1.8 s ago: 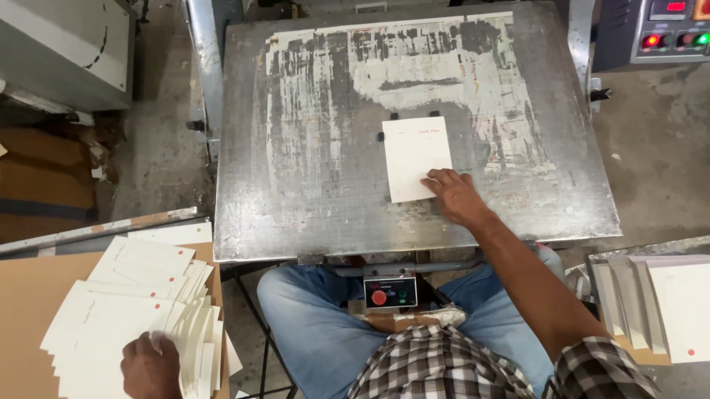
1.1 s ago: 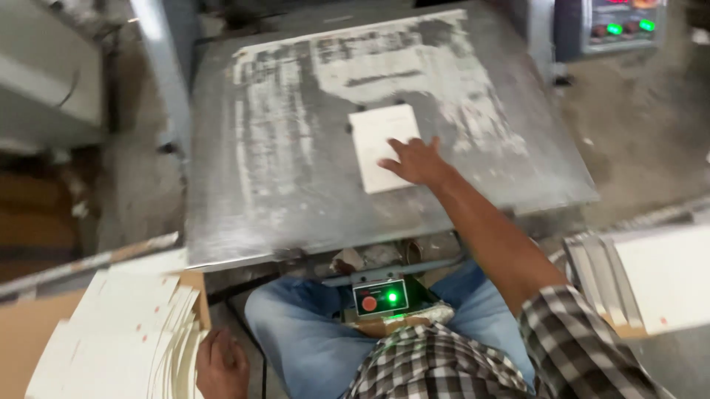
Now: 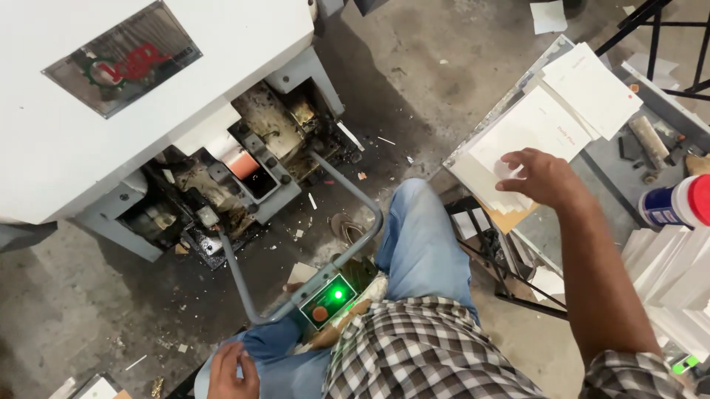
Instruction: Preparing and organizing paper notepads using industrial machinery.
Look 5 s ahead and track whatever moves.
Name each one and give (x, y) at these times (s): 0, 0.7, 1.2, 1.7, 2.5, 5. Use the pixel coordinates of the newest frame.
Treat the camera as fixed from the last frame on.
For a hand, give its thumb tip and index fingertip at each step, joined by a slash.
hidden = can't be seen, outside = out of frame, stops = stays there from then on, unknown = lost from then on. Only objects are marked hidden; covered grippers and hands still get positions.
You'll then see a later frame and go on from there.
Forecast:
white paper sheet with red dot: hidden hidden (232, 187) (210, 188) outside hidden
white paper sheet with red dot: (526, 144) (526, 144) (530, 126) (508, 66) (249, 176) hidden
left hand: (242, 353)/(239, 345) (255, 271)/(253, 265) (286, 216)/(267, 195) (241, 197)/(243, 174) outside unknown
right hand: (498, 187)/(508, 161) (504, 181)/(512, 157) (501, 180)/(504, 153) (518, 112)/(507, 115) (285, 198)/(260, 195) (499, 177)/(503, 150)

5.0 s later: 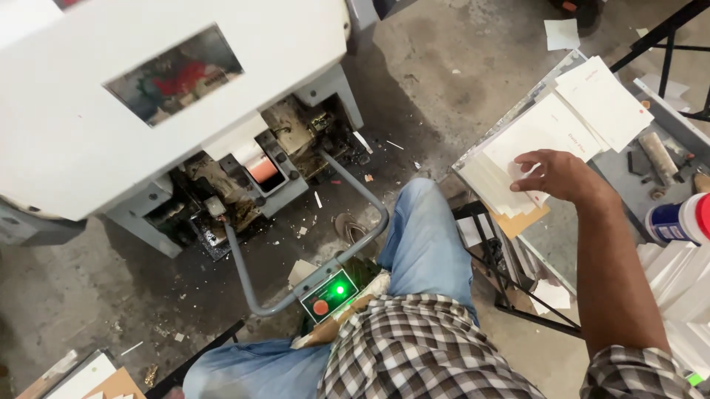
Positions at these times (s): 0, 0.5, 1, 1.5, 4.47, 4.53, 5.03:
white paper sheet with red dot: hidden (228, 127) (259, 159) outside hidden hidden outside
white paper sheet with red dot: (538, 144) (552, 135) (420, 154) (291, 172) hidden hidden (226, 109)
white paper sheet with red dot: hidden hidden (543, 156) (543, 156) (543, 156) (543, 156) (569, 148)
right hand: (515, 188)/(522, 161) (545, 174)/(540, 168) unknown

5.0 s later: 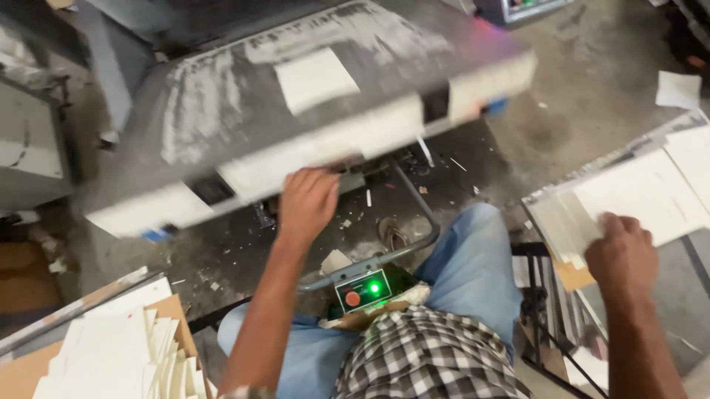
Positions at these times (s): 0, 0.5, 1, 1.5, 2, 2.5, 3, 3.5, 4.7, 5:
white paper sheet with red dot: (316, 80) (336, 152) (69, 257) outside outside stops
white paper sheet with red dot: (640, 203) (641, 151) (368, 164) (344, 156) (348, 148) (351, 167) (343, 80) (373, 205) (366, 85) (359, 155)
left hand: (333, 187)/(333, 179) (348, 190)/(350, 184) (50, 312)/(54, 316) outside (177, 341)/(156, 340) (309, 186)/(309, 178) (272, 120)/(276, 120) (319, 231)/(325, 228) outside/(292, 394) outside/(299, 391)
right hand: (607, 238)/(602, 224) (593, 162)/(582, 145) (385, 201)/(370, 183) (361, 187)/(344, 173) (369, 167)/(356, 157) (385, 173)/(386, 169) (379, 104)/(373, 98) (399, 216)/(389, 210) (396, 130)/(374, 109) (378, 187)/(361, 168)

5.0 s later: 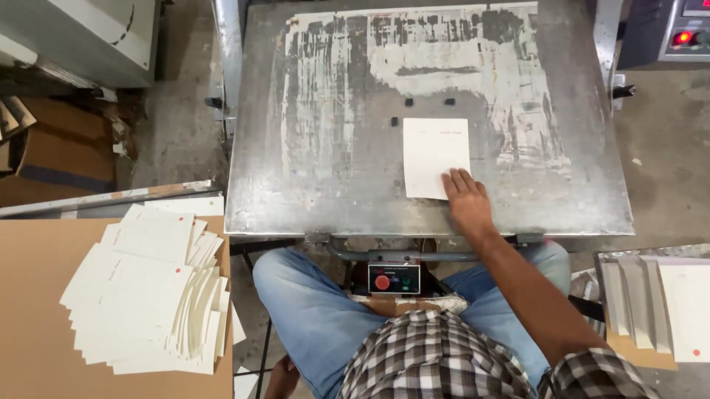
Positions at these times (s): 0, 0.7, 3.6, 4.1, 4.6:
white paper sheet with red dot: (436, 157) (432, 153) hidden (473, 67) (448, 165)
white paper sheet with red dot: (688, 313) (688, 313) (688, 313) outside outside
right hand: (457, 198)/(447, 174) (453, 189)/(442, 168) (691, 352)/(704, 337) outside outside

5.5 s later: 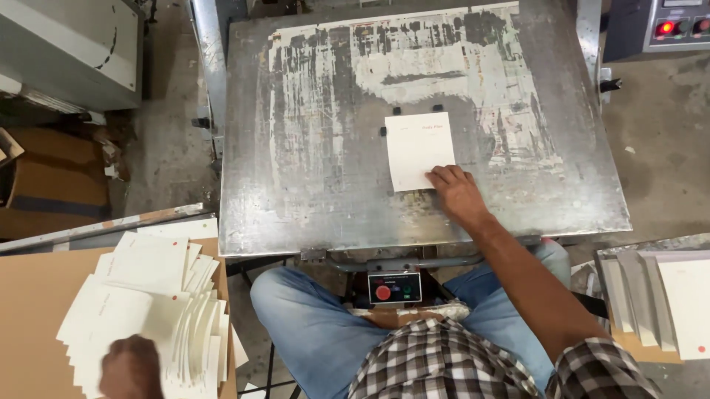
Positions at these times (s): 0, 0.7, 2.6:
white paper sheet with red dot: (109, 327) (131, 338) hidden
left hand: (137, 339)/(141, 352) (230, 345)/(221, 335) (275, 281)/(276, 274)
right hand: (445, 192)/(431, 174) (430, 206)/(430, 176) (678, 342)/(705, 320)

